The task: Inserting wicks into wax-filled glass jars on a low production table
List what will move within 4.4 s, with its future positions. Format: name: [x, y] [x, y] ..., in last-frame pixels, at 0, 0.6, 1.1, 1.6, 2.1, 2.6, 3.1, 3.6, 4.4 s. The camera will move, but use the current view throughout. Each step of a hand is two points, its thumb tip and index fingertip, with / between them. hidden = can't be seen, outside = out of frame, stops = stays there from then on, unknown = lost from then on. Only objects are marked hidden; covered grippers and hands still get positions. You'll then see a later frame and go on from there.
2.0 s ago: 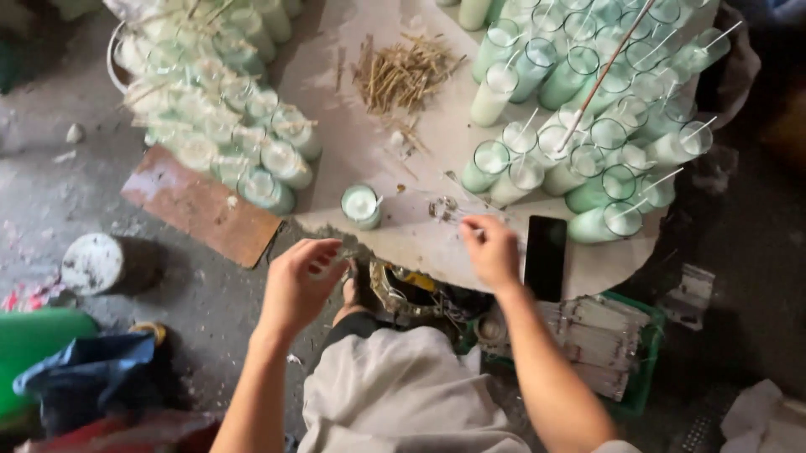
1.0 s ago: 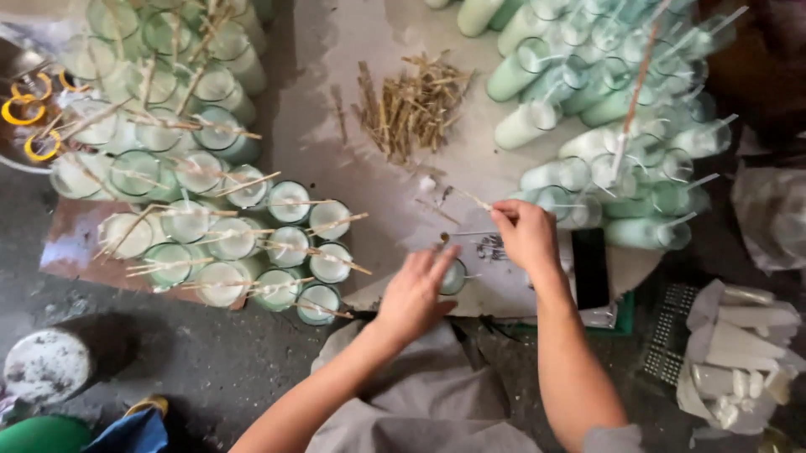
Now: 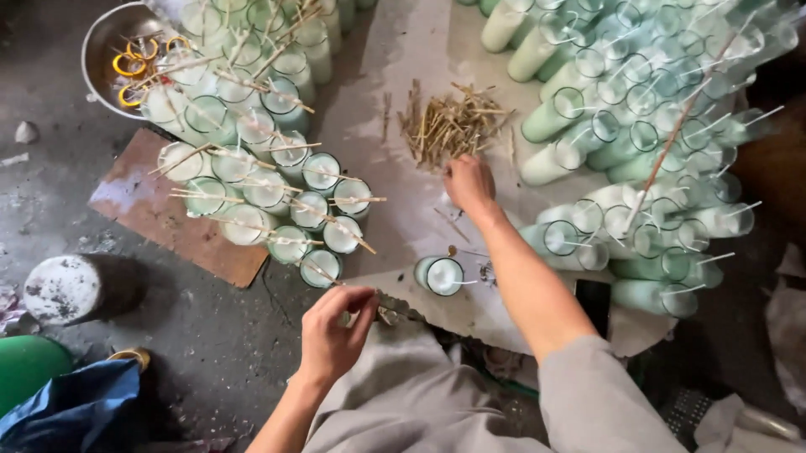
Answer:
wax-filled glass jar: [441, 276] [441, 276] [441, 276] [441, 276] [441, 276] [441, 276] [441, 276] [404, 234] [388, 213]
wooden wick holder: hidden [531, 263] [535, 288] [509, 285] [508, 291] [442, 270] [446, 280] [405, 237] [396, 216]
left hand: [375, 302]/[375, 300] [511, 244]/[504, 256] [520, 270]/[516, 261] [478, 296]/[477, 264] [463, 280]/[463, 278] [435, 272]/[435, 264] [435, 274]/[426, 266] [363, 268]/[356, 274] outside
right hand: [440, 179]/[447, 175] [531, 283]/[523, 283] [537, 303]/[543, 296] [516, 294]/[514, 285] [505, 298]/[507, 291] [444, 286]/[442, 278] [448, 291]/[452, 270] [403, 259]/[412, 200] [471, 195]/[480, 183]

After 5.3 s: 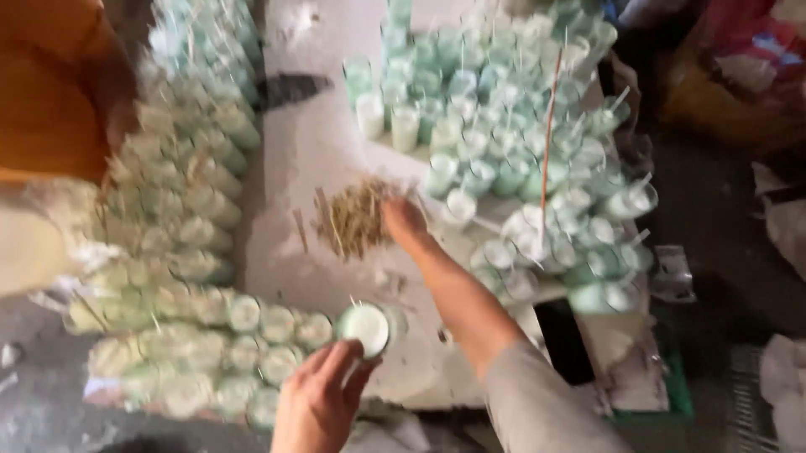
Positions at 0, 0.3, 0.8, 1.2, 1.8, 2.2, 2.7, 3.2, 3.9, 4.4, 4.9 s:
wax-filled glass jar: [368, 330] [383, 379] [393, 373] [393, 373] [393, 373] [393, 373] [393, 373] [393, 373] [393, 373] [393, 373] [336, 387]
wooden wick holder: hidden hidden [384, 221] [388, 316] [444, 344] [433, 352] [390, 363] [415, 370] [373, 374] [390, 388] [342, 388]
left hand: [371, 356]/[358, 356] [388, 407]/[373, 408] [377, 414]/[370, 367] [392, 322]/[388, 325] [432, 372]/[436, 367] [421, 365]/[414, 355] [385, 361]/[381, 344] [393, 360]/[391, 354] [372, 378]/[369, 371] [363, 383]/[349, 392] [293, 381]/[289, 374]
right hand: [391, 216]/[383, 215] [368, 214]/[376, 218] [378, 226]/[381, 219] [391, 322]/[386, 317] [435, 343]/[443, 339] [453, 340]/[458, 337] [404, 373]/[392, 371] [429, 378]/[420, 370] [374, 377]/[370, 369] [394, 405]/[397, 359] [334, 406]/[333, 364]

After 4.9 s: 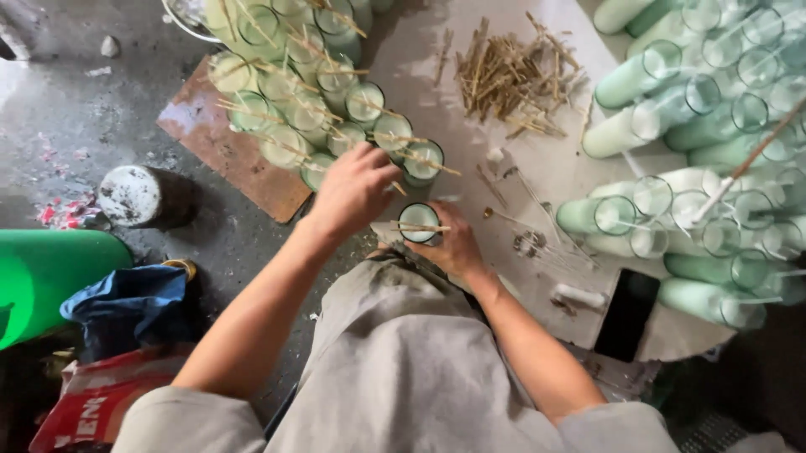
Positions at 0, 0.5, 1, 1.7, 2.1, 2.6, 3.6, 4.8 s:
wax-filled glass jar: [419, 224] [407, 207] stops
wax-filled glass jar: outside outside outside [515, 199] [466, 236] [472, 240] stops
wooden wick holder: [424, 228] [410, 207] stops
wooden wick holder: hidden hidden hidden [544, 148] [557, 237] [511, 276] [492, 233] [474, 228]
left hand: [390, 194]/[392, 184] [484, 129]/[476, 120] outside [501, 224]/[497, 225] [450, 258]/[447, 254] [493, 250]/[485, 237] [476, 234]/[473, 212] [458, 228]/[463, 220]
right hand: [407, 240]/[424, 203] [410, 227]/[425, 222] [515, 168]/[515, 172] [523, 172]/[539, 157] [538, 231]/[565, 212] [494, 276]/[512, 267] [492, 238]/[486, 228] [471, 234]/[467, 227]

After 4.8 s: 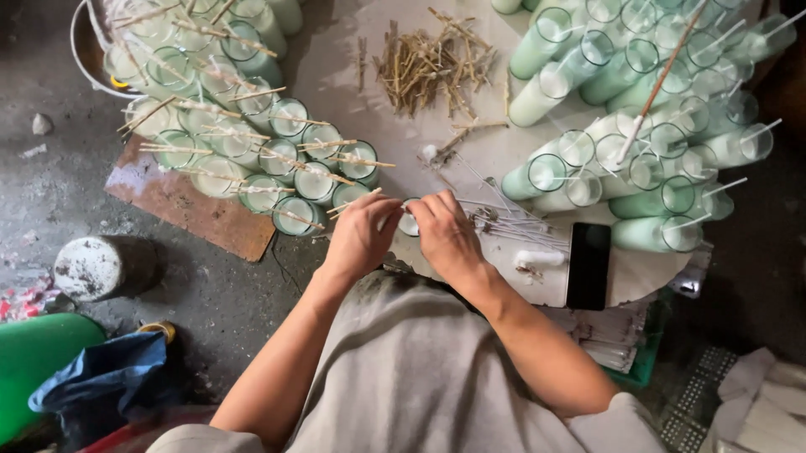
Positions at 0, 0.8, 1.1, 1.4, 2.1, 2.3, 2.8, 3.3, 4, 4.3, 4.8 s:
wax-filled glass jar: [409, 221] [409, 221] [408, 215] [345, 251] [340, 231] stops
wax-filled glass jar: outside outside outside outside outside outside outside [435, 208] [439, 236] [441, 247] [441, 247]
wooden wick holder: [405, 205] [408, 217] [412, 215] [351, 252] [346, 231] stops
wooden wick holder: hidden hidden hidden hidden hidden hidden hidden [473, 166] [509, 221] [511, 227] [498, 213]
left hand: [402, 214]/[405, 205] [386, 232]/[401, 207] [301, 221]/[314, 206] [254, 240]/[267, 226] [387, 69]/[393, 62] outside outside [435, 228]/[431, 219] [491, 249]/[493, 232] [484, 208]/[483, 205] [488, 208]/[484, 200]
right hand: [417, 216]/[411, 211] [427, 220]/[434, 207] [395, 238]/[416, 200] [348, 270]/[352, 228] [450, 160]/[446, 142] [465, 138]/[459, 126] [473, 136]/[473, 130] [473, 154]/[500, 132] [494, 242]/[506, 200] [498, 254]/[518, 215] [493, 229]/[496, 220]

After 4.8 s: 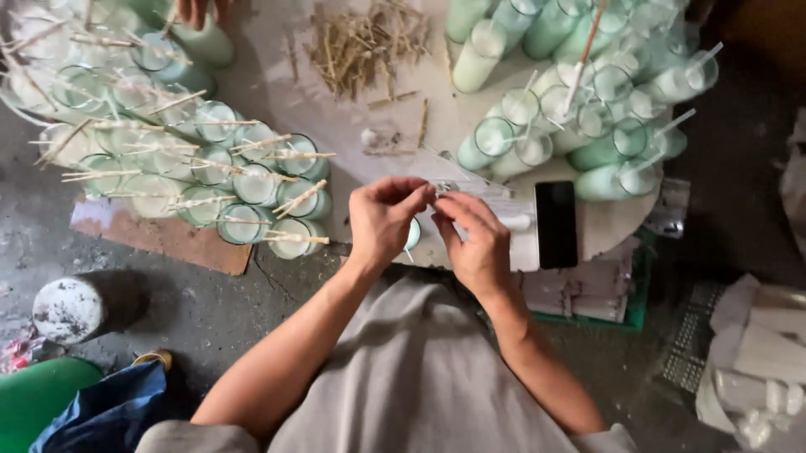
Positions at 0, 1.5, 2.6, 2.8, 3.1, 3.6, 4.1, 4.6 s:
wax-filled glass jar: [411, 234] [411, 234] [341, 158] [339, 150] stops
wax-filled glass jar: outside outside outside outside outside [409, 217] stops
wooden wick holder: [435, 195] [380, 219] [341, 157] stops
wooden wick holder: [423, 122] [423, 122] [423, 122] [423, 122] [413, 107] [477, 188] [469, 225] [484, 193]
left hand: [432, 191]/[427, 183] [381, 230]/[383, 219] outside outside outside [404, 238]/[396, 235] [476, 246]/[464, 246] [441, 135]/[421, 148]
right hand: [438, 212]/[437, 202] [390, 224]/[388, 223] [352, 180]/[359, 142] [403, 138]/[405, 127] [413, 113]/[419, 95] [472, 206]/[486, 198] [481, 242]/[489, 252] [483, 221]/[494, 227]

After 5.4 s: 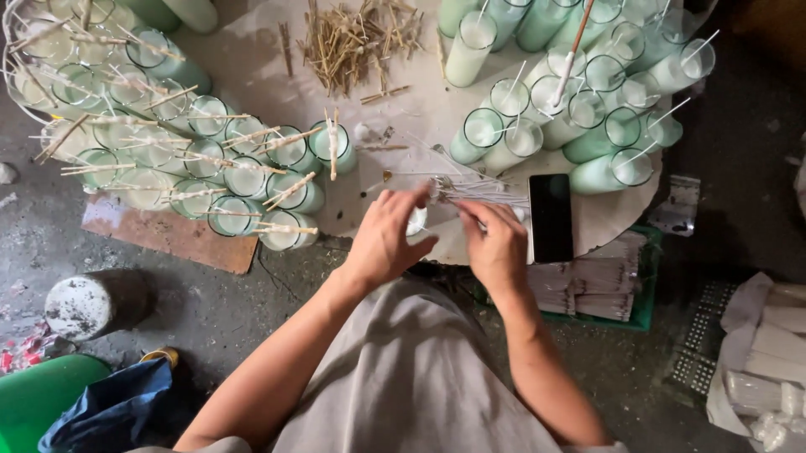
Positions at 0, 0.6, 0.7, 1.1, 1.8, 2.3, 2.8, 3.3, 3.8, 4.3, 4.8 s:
wax-filled glass jar: [414, 220] [414, 220] [414, 220] [414, 220] [414, 220] [347, 204] [324, 183] stops
wax-filled glass jar: hidden hidden hidden hidden hidden hidden outside outside [382, 146] [402, 212] [383, 198]
wooden wick holder: [451, 201] [401, 204] [397, 203] [381, 203] [389, 211] [343, 201] [331, 186] stops
wooden wick holder: hidden hidden hidden hidden hidden hidden hidden [385, 28] [441, 159] [448, 202] [439, 209]
left hand: [427, 238]/[428, 192] [393, 208]/[393, 199] [388, 209]/[386, 198] [380, 207]/[379, 197] [380, 204]/[371, 200] [270, 55]/[255, 71] outside outside [367, 174]/[369, 175] [425, 247]/[416, 210] [435, 217]/[429, 215]
right hand: [462, 214]/[457, 208] [414, 217]/[407, 215] [410, 216]/[403, 215] [398, 216]/[390, 213] [412, 212]/[414, 208] [352, 222]/[357, 186] [382, 44]/[384, 31] [383, 42]/[392, 30] [438, 171]/[438, 176] [457, 225]/[473, 225] [441, 197]/[433, 190]

